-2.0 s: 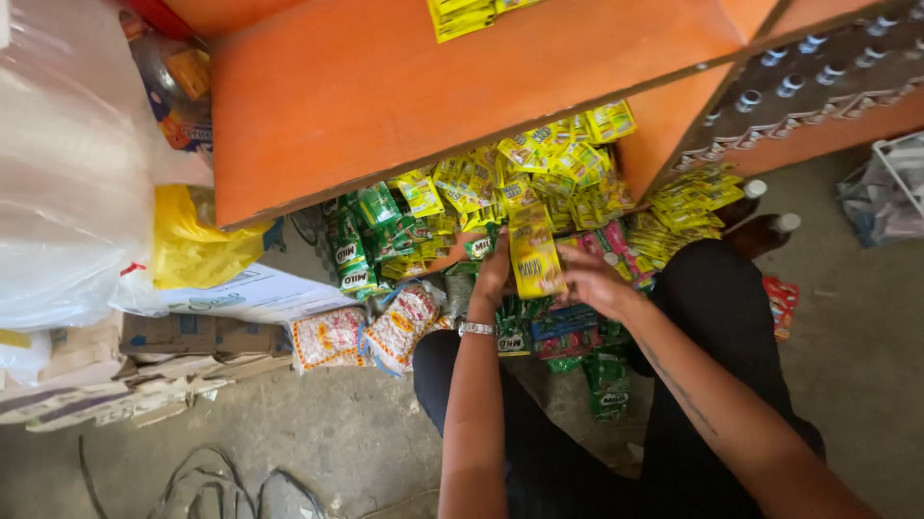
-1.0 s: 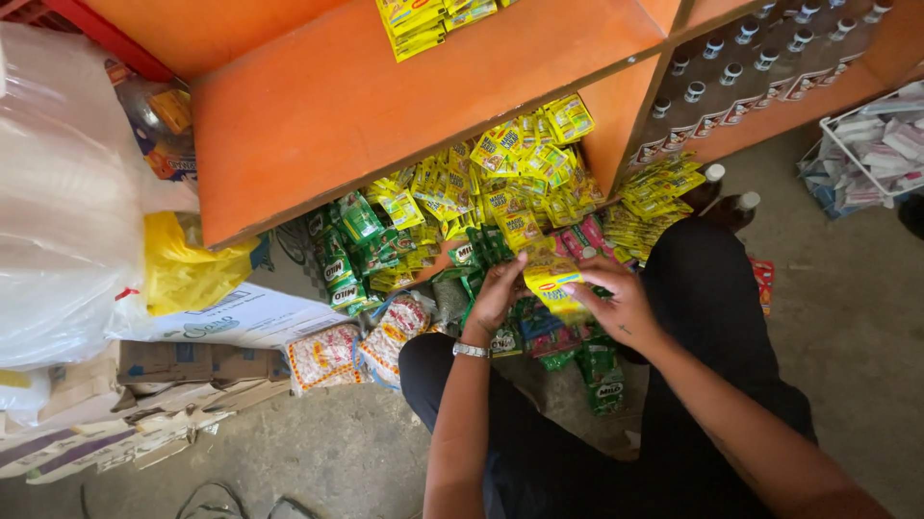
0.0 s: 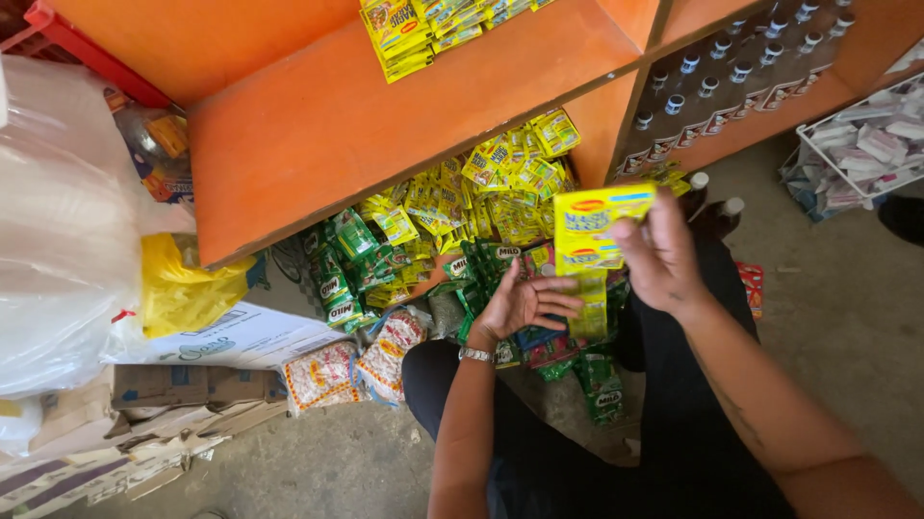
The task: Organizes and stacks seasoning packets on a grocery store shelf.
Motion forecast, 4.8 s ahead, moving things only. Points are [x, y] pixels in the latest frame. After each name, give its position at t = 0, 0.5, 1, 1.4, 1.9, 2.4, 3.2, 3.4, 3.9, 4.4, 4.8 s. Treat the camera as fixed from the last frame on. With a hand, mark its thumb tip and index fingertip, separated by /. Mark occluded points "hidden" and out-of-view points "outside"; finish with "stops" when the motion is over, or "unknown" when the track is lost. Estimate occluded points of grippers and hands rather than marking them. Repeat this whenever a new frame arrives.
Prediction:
yellow Magic Sarap sachet strip: [595, 245] [571, 246] [546, 279] [530, 286] [505, 265] [543, 268] [559, 250] [550, 267] [526, 256] [517, 258] [492, 230]
left hand: [515, 256]/[574, 288] [488, 250]/[543, 253] [490, 252]/[522, 240] [505, 252]/[507, 251] [482, 245]/[485, 253] [512, 251]/[524, 252] [493, 246]/[526, 244] [486, 244]/[502, 229] [495, 247]/[513, 234] [511, 247]/[509, 232] [486, 246]/[457, 216]
right hand: [619, 227]/[617, 198] [570, 263]/[577, 201] [549, 286]/[550, 231] [531, 294]/[533, 253] [541, 276]/[546, 253] [548, 246]/[543, 238] [582, 231]/[568, 225] [576, 247]/[564, 242] [526, 221]/[523, 224] [509, 219]/[510, 219] [506, 259]/[500, 212]

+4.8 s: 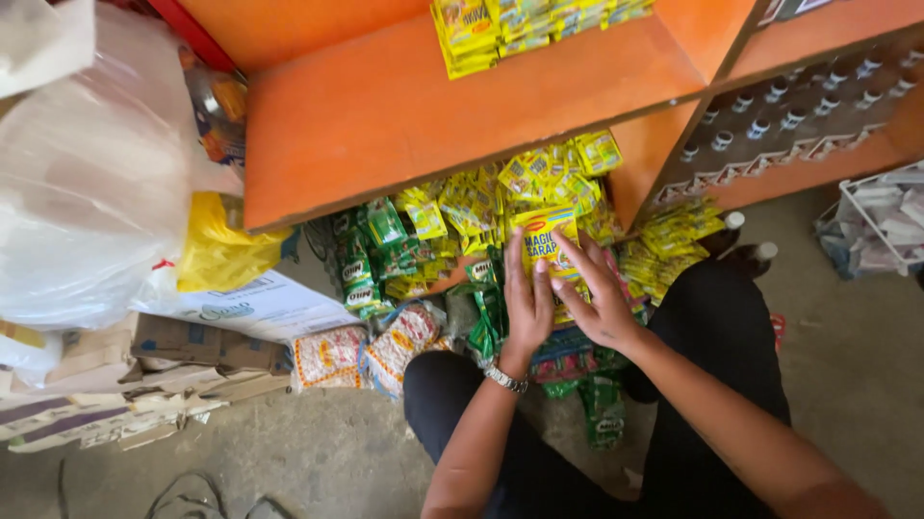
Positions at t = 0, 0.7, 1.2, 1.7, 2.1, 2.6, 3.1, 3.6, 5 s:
yellow Magic Sarap sachet strip: [547, 248] [464, 77] [418, 70] [415, 43] [424, 58] stops
left hand: [536, 263]/[511, 230] [456, 84]/[429, 39] [408, 69]/[400, 43] [398, 32]/[392, 24] [383, 21]/[377, 8] [479, 263]/[485, 254] [513, 319]/[502, 306] [493, 302]/[484, 287] [562, 259]/[555, 219]
right hand: [555, 279]/[557, 232] [484, 68]/[469, 10] [483, 117]/[478, 96] [484, 116]/[482, 90] [483, 112]/[480, 92] [490, 263]/[482, 256] [503, 272]/[512, 273] [498, 247]/[494, 244] [670, 296]/[664, 276]

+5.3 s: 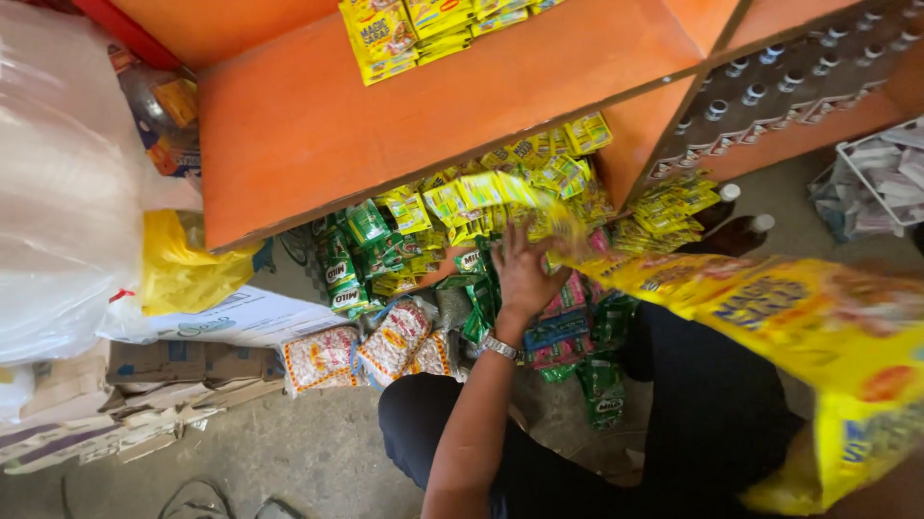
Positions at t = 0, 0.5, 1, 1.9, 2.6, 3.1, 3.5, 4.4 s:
yellow Magic Sarap sachet strip: [707, 296] [641, 280] [595, 267] [571, 263] [576, 238] [608, 221] [619, 219] [547, 247]
left hand: [568, 271]/[559, 239] [620, 444]/[649, 449] [526, 237]/[547, 241] [537, 238]/[554, 237] [562, 244]/[547, 212] [597, 267]/[595, 252] [584, 256]/[590, 259] [492, 224]/[508, 227]
right hand: [855, 321]/[830, 276] [666, 225]/[656, 215] [615, 222]/[604, 214] [578, 247]/[578, 238] [569, 219]/[567, 201] [642, 99]/[644, 58] [720, 71]/[730, 33] [550, 224]/[546, 205]

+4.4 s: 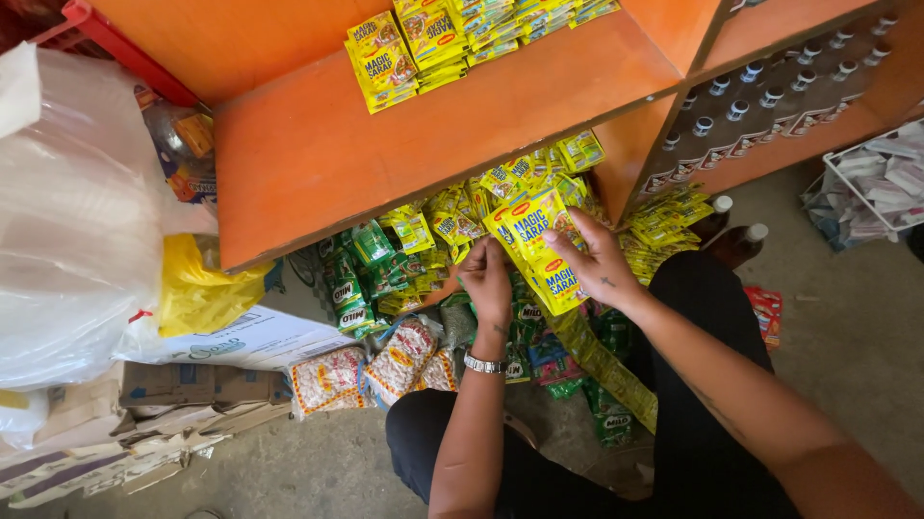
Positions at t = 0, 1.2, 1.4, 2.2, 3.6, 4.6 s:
yellow Magic Sarap sachet strip: [544, 259] [564, 257] [581, 228] [597, 206] [526, 262] [619, 158]
left hand: [491, 239]/[506, 242] [543, 252]/[534, 227] [578, 280]/[568, 245] [506, 246]/[515, 246] [507, 240]/[503, 224] [544, 260]/[548, 251]
right hand: [546, 236]/[542, 218] [553, 227]/[555, 198] [578, 174]/[580, 142] [631, 160]/[629, 123] [521, 243]/[529, 203] [668, 125]/[648, 98]

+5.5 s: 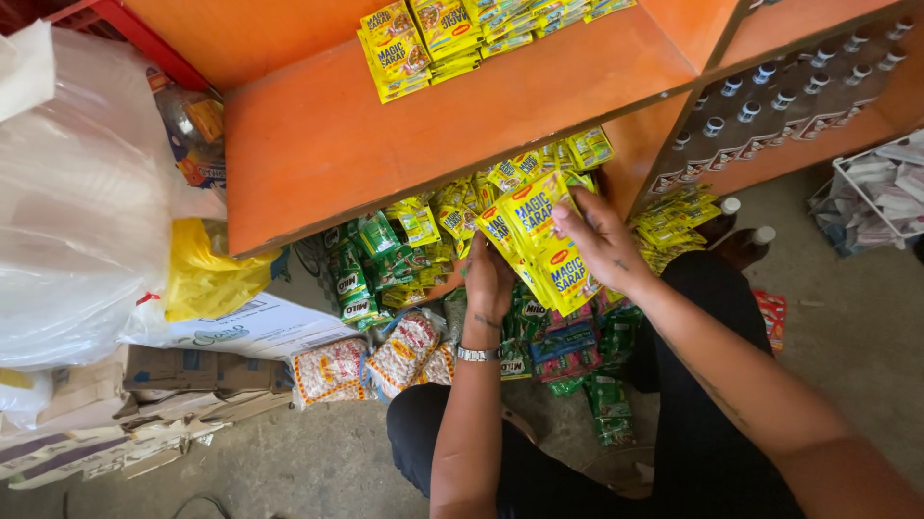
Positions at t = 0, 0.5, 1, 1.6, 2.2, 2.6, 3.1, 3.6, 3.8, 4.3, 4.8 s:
yellow Magic Sarap sachet strip: [546, 245] [535, 243] [534, 246] [583, 156] outside outside outside outside outside stops
left hand: [478, 230]/[501, 215] [481, 228]/[506, 214] [520, 228]/[506, 210] [594, 202]/[568, 135] outside outside outside unknown
right hand: [557, 210]/[545, 206] [534, 215]/[528, 204] [543, 246]/[546, 185] [592, 154]/[597, 89] [588, 52]/[588, 42] [593, 37]/[591, 34] [594, 40]/[591, 41] [596, 43]/[592, 46] [598, 52]/[596, 51] [546, 230]/[549, 203] [576, 193]/[595, 169]

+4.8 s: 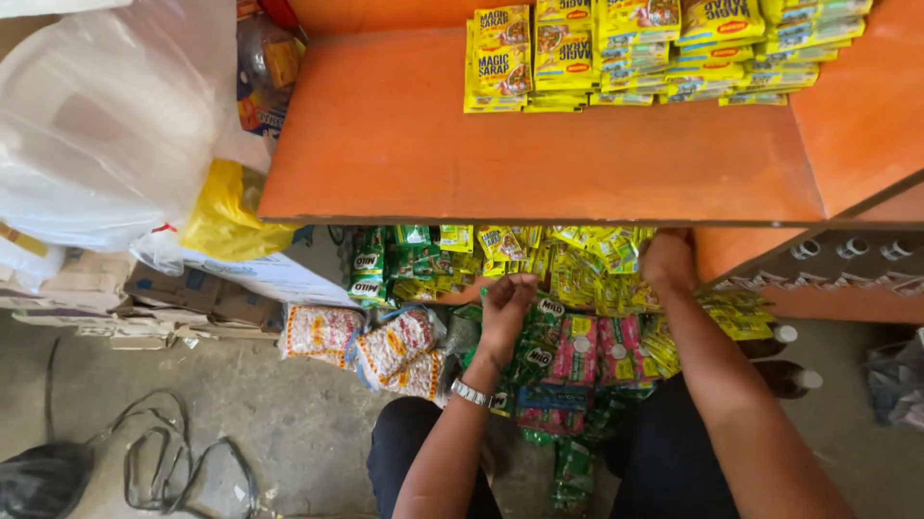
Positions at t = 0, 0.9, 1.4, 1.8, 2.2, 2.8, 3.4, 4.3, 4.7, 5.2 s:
yellow Magic Sarap sachet strip: hidden [592, 317] [575, 313] [550, 322] [546, 319] [558, 309] [635, 312] [598, 316] [601, 339] [601, 327]
left hand: [527, 284]/[533, 278] [564, 316]/[576, 325] [567, 312]/[570, 284] [528, 286]/[526, 277] [529, 285]/[529, 275] [531, 280]/[512, 269] [591, 401]/[597, 365] [592, 351]/[574, 304] [577, 381]/[582, 364] [577, 350]/[573, 348]
right hand: [638, 240]/[666, 222] [601, 313]/[597, 316] [616, 268]/[623, 233] [576, 306]/[588, 249] [559, 305]/[550, 290] [556, 302]/[551, 283] [695, 224]/[678, 228] [639, 239]/[627, 236] [673, 224]/[661, 225] [695, 216]/[681, 205]

